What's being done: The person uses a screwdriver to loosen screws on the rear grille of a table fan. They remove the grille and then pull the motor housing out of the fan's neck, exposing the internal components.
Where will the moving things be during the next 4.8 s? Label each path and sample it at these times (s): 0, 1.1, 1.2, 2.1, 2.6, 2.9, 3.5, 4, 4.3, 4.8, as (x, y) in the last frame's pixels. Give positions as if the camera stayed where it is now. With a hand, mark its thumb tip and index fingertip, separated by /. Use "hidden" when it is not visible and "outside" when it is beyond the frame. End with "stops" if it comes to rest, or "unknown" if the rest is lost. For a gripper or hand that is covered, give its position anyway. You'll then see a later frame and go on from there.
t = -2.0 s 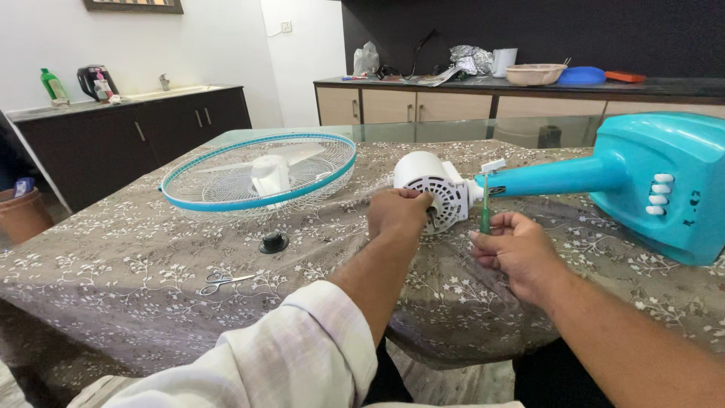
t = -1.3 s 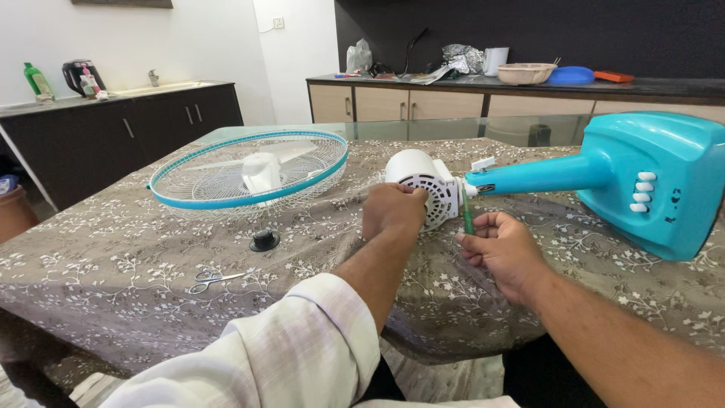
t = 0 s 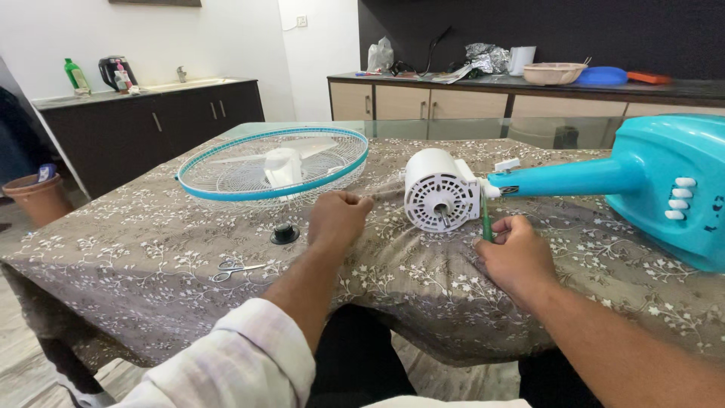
green-handled screwdriver: (486, 223) (489, 216) (489, 218) (486, 213) (486, 214) (486, 217) (502, 221) (464, 234) (456, 234) (456, 234)
teal table fan with white motor housing: (441, 192) (441, 192) (443, 187) (453, 158) (444, 165) (441, 176) (445, 178) (443, 182) stops
left hand: (370, 205)/(364, 212) (452, 241)/(430, 164) (455, 232)/(434, 164) (462, 132)/(427, 113) (441, 155)/(443, 169) (409, 201)/(431, 194) (422, 200)/(453, 204) (401, 192)/(462, 192) (395, 190)/(463, 192) (391, 188)/(464, 195)
right hand: (477, 245)/(496, 232) (483, 236)/(494, 221) (483, 237)/(493, 221) (489, 234)/(496, 215) (487, 234)/(493, 217) (489, 235)/(492, 218) (512, 229)/(509, 216) (462, 235)/(459, 245) (450, 223)/(441, 233) (453, 220)/(443, 232)

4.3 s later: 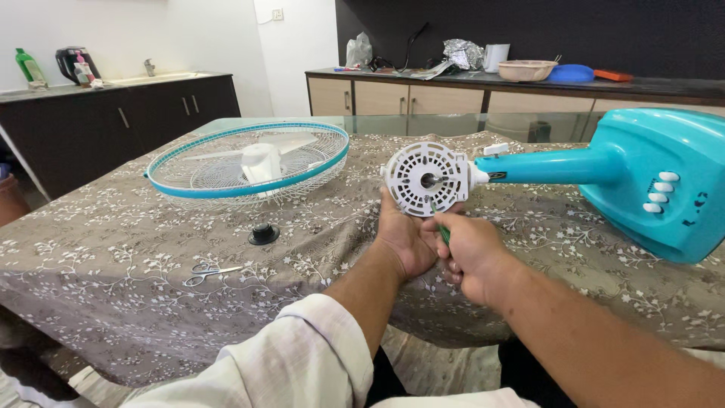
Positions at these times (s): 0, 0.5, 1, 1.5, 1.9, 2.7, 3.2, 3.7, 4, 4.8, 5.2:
green-handled screwdriver: (442, 229) (442, 229) (442, 220) (437, 211) (444, 209) (443, 213) (454, 218) (453, 218) (444, 208) (448, 212) (447, 214)
right hand: (436, 218)/(427, 228) (439, 215)/(428, 227) (443, 212)/(433, 218) (438, 212)/(427, 213) (449, 217)/(452, 210) (430, 222)/(444, 216) (454, 209)/(450, 211) (453, 210)/(448, 217) (448, 213)/(460, 220) (440, 215)/(443, 212) (462, 197)/(451, 220)

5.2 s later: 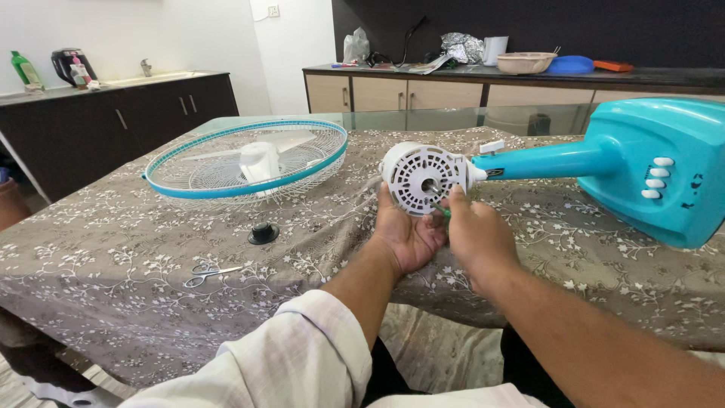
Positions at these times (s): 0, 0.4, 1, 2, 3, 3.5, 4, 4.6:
green-handled screwdriver: (443, 211) (450, 208) (455, 207) (451, 206) (446, 206) (448, 209) (451, 223) (451, 214)
right hand: (458, 193)/(448, 217) (443, 211)/(459, 212) (441, 199)/(460, 217) (443, 215)/(454, 204) (452, 198)/(468, 188) (446, 216)/(454, 213) (446, 230)/(442, 217) (466, 206)/(446, 214)

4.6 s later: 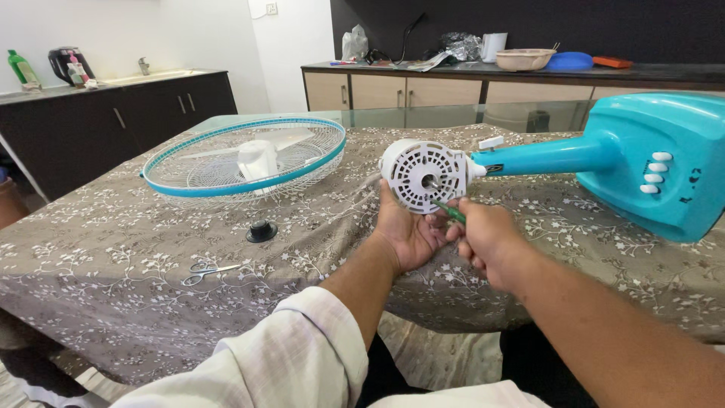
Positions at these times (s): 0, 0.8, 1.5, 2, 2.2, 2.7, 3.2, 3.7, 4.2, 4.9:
teal table fan with white motor housing: (425, 176) (425, 177) (427, 177) (426, 176) (425, 176) (426, 177) (434, 166) stops
right hand: (465, 203)/(445, 211) (439, 210)/(457, 208) (440, 204)/(458, 196) (440, 203)/(454, 199) (444, 208)/(456, 200) (448, 217)/(458, 207) (451, 218)/(457, 218) (442, 212)/(449, 218) (445, 219)/(458, 210) (448, 215)/(449, 223)

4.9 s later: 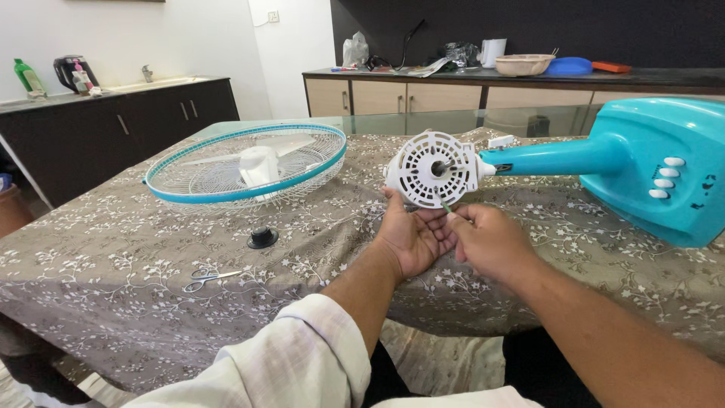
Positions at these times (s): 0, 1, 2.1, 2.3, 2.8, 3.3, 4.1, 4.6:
green-handled screwdriver: (447, 210) (459, 227) (460, 198) (459, 199) (465, 198) (462, 204) (451, 234) (448, 240)
right hand: (449, 219)/(450, 228) (462, 215)/(453, 221) (462, 208)/(454, 193) (452, 203)/(470, 183) (457, 201)/(465, 190) (457, 212)/(465, 196) (449, 221)/(441, 236) (441, 225)/(435, 232)

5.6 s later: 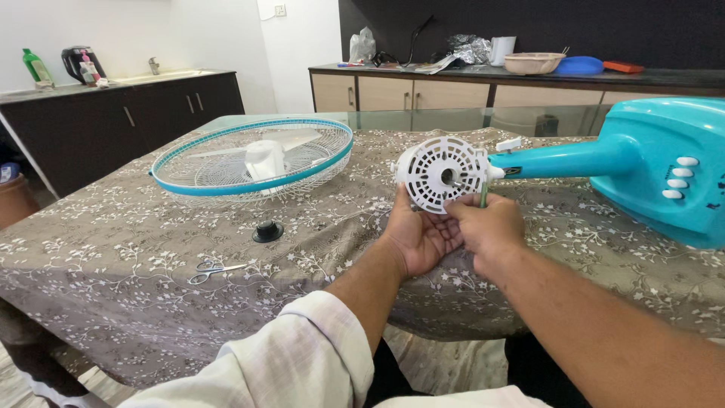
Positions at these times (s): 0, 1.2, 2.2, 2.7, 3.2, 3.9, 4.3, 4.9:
green-handled screwdriver: (484, 195) (464, 187) (472, 189) (464, 190) (463, 192) (484, 199) (493, 195) (495, 193)
left hand: (397, 181)/(464, 198) (400, 180)/(462, 190) (399, 182)/(460, 197) (402, 183)/(462, 193) (399, 183)/(458, 192) (407, 186)/(459, 196) (409, 183)/(469, 202) (410, 189)/(450, 205)
right hand: (448, 203)/(454, 208) (441, 198)/(451, 202) (454, 197)/(459, 198) (442, 199)/(453, 203) (446, 204)/(452, 210) (471, 213)/(467, 222) (476, 209)/(477, 218) (477, 207)/(479, 217)

